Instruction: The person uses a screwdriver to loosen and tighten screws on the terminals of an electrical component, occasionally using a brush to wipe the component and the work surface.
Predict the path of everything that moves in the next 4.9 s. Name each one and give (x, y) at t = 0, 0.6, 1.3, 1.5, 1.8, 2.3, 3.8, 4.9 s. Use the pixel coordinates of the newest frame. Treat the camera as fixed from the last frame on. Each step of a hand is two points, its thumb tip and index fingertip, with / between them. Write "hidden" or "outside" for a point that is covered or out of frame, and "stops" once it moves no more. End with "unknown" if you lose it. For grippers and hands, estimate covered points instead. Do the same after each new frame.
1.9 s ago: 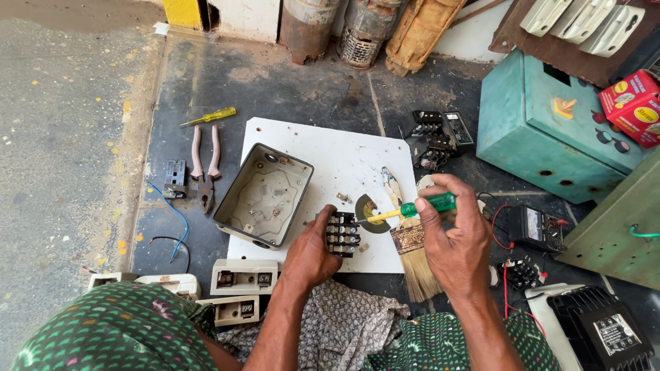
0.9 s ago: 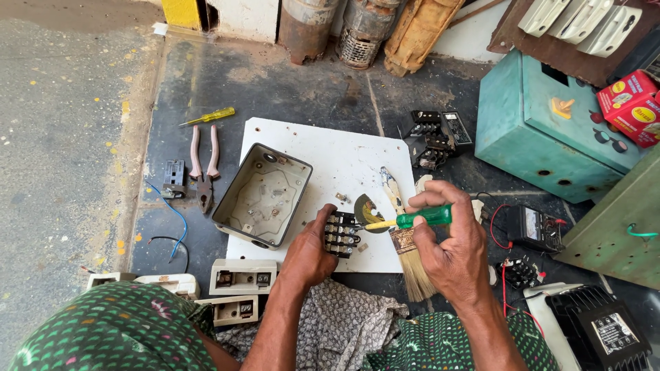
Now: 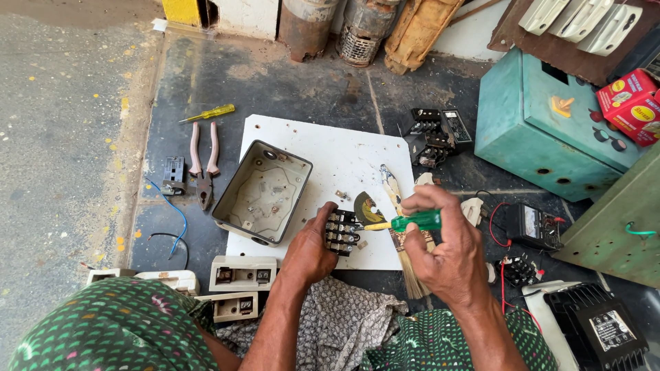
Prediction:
green-handled screwdriver with yellow shaft: (399, 224) (396, 222) (382, 207) (381, 204) (376, 201) (374, 200) (374, 198) (300, 181)
black contactor block with metal terminals: (340, 232) (340, 231) (334, 232) (335, 231) (338, 247) (338, 247) (338, 247) (332, 231)
left hand: (326, 257)/(331, 203) (324, 256)/(330, 201) (318, 259)/(321, 204) (313, 258)/(315, 197) (346, 218)/(369, 197) (361, 214)/(379, 203) (361, 212)/(374, 204) (317, 191)/(320, 192)
right hand: (412, 224)/(420, 191) (410, 228)/(409, 216) (387, 202)/(399, 187) (389, 196)/(392, 186) (389, 201)/(386, 186) (388, 192)/(385, 189) (364, 191)/(378, 175) (349, 229)/(349, 229)

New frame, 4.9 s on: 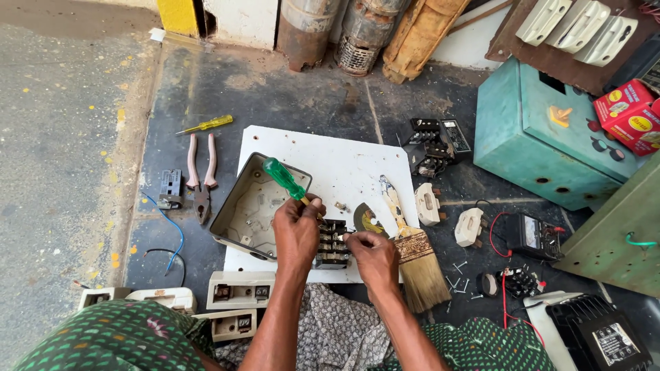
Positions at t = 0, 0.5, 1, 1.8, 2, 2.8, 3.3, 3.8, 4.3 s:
green-handled screwdriver with yellow shaft: (298, 193) (298, 193) (301, 193) (348, 203) stops
small metal contact piece: (344, 237) (358, 228) (351, 226) (350, 225) (349, 226) stops
left hand: (315, 202)/(319, 204) (315, 205)/(320, 205) (318, 204)/(323, 206) (337, 224)/(336, 215) (340, 222)/(340, 213) (330, 226)/(336, 210) stops
right hand: (349, 240)/(348, 240) (360, 230)/(363, 231) (358, 221)/(361, 225) (358, 223)/(360, 224) (357, 225)/(356, 227) (350, 228)/(356, 229) stops

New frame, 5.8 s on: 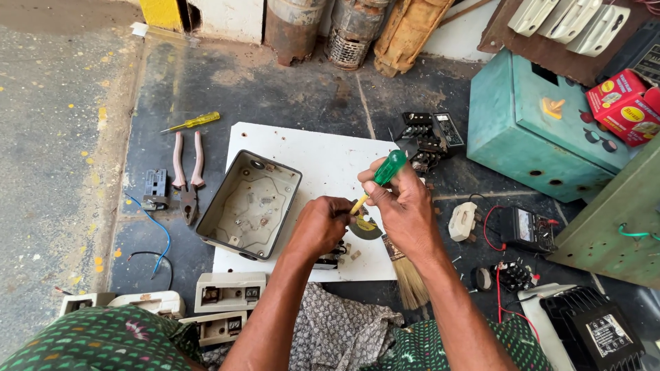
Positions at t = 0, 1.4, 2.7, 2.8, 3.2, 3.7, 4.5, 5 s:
green-handled screwdriver with yellow shaft: (372, 189) (365, 192) (356, 200) (356, 200) (358, 196) stops
left hand: (346, 217)/(356, 212) (324, 230)/(340, 217) (322, 227)/(338, 217) (323, 228)/(338, 217) (322, 227)/(337, 218) (327, 227)/(341, 219) (342, 221)/(348, 217) (339, 221)/(346, 213)
right hand: (366, 183)/(369, 170) (355, 199)/(357, 183) (345, 206)/(354, 195) (344, 204)/(353, 194) (347, 203)/(351, 191) (345, 204)/(355, 191) (341, 203)/(351, 195) (339, 203)/(349, 198)

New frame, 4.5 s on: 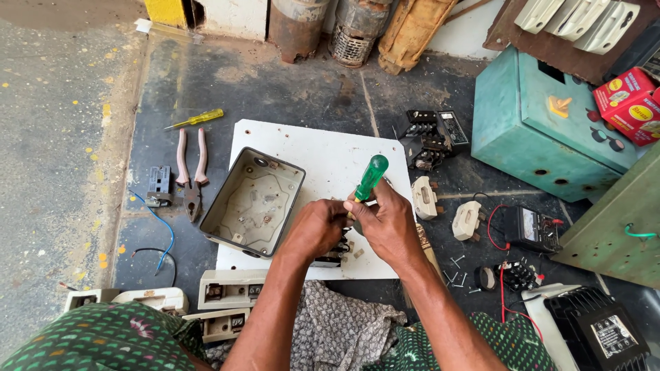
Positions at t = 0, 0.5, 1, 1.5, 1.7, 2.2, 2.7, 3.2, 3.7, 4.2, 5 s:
left hand: (346, 220)/(352, 215) (343, 219)/(350, 212) (342, 218)/(351, 211) (343, 218)/(350, 211) (346, 219)/(352, 213) (346, 218)/(354, 214) (346, 216)/(356, 212) (348, 217)/(350, 220) (347, 215)/(350, 213) (345, 219)/(354, 212) (349, 213)/(361, 206)
right hand: (345, 201)/(356, 193) (344, 201)/(353, 196) (346, 205)/(354, 198) (343, 207)/(352, 200) (343, 206)/(355, 203) (347, 207)/(356, 200) (343, 207)/(356, 205) (345, 206)/(350, 201) (347, 204)/(355, 200) stops

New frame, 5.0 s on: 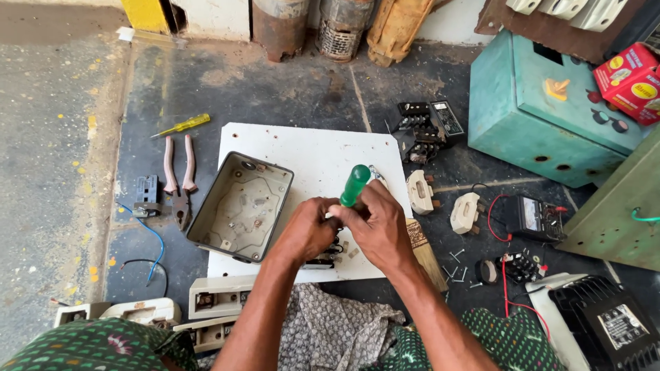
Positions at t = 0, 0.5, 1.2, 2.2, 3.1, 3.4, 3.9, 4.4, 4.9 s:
green-handled screwdriver with yellow shaft: (348, 199) (281, 167) (283, 174) (288, 174) stops
left hand: (341, 216)/(353, 208) (296, 200)/(306, 201) (296, 200)/(306, 217) stops
right hand: (331, 211)/(346, 206) (349, 238)/(344, 229) (342, 233)/(339, 227) (345, 234)/(340, 230) (344, 234)/(340, 227) (344, 233)/(341, 230) (341, 230)/(338, 231) (345, 235)/(343, 225) (346, 240)/(340, 233)

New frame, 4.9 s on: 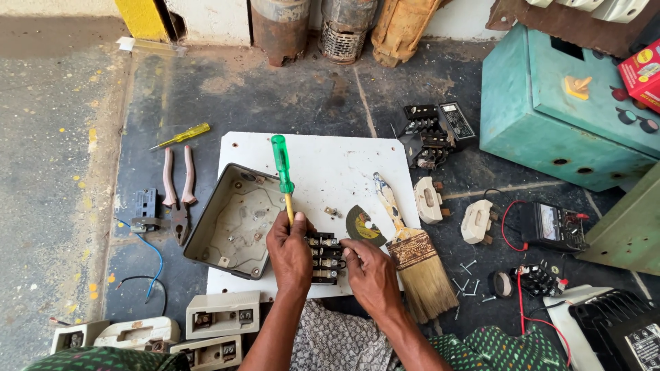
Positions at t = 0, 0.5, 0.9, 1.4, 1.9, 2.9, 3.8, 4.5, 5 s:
green-handled screwdriver with yellow shaft: (287, 188) (309, 191) (310, 194) (337, 195) (325, 191) (312, 186) (320, 207) (338, 214) (330, 217)
black contactor block with metal terminals: (325, 258) (328, 258) (333, 270) (320, 285) stops
left hand: (299, 213)/(307, 231) (307, 223)/(302, 218) (308, 230)/(310, 227) (332, 242)/(333, 232) (331, 237)/(326, 239) (327, 228)/(323, 231) (314, 241)/(319, 242) (331, 247)/(338, 237) (319, 247)/(325, 232)
right hand: (350, 252)/(344, 243) (335, 219)/(337, 204) (351, 210)/(352, 203) (335, 231)/(330, 236) (338, 233)/(329, 226) (331, 240)/(327, 225) (365, 246)/(361, 241) (333, 224)/(337, 194) (321, 227)/(333, 216)

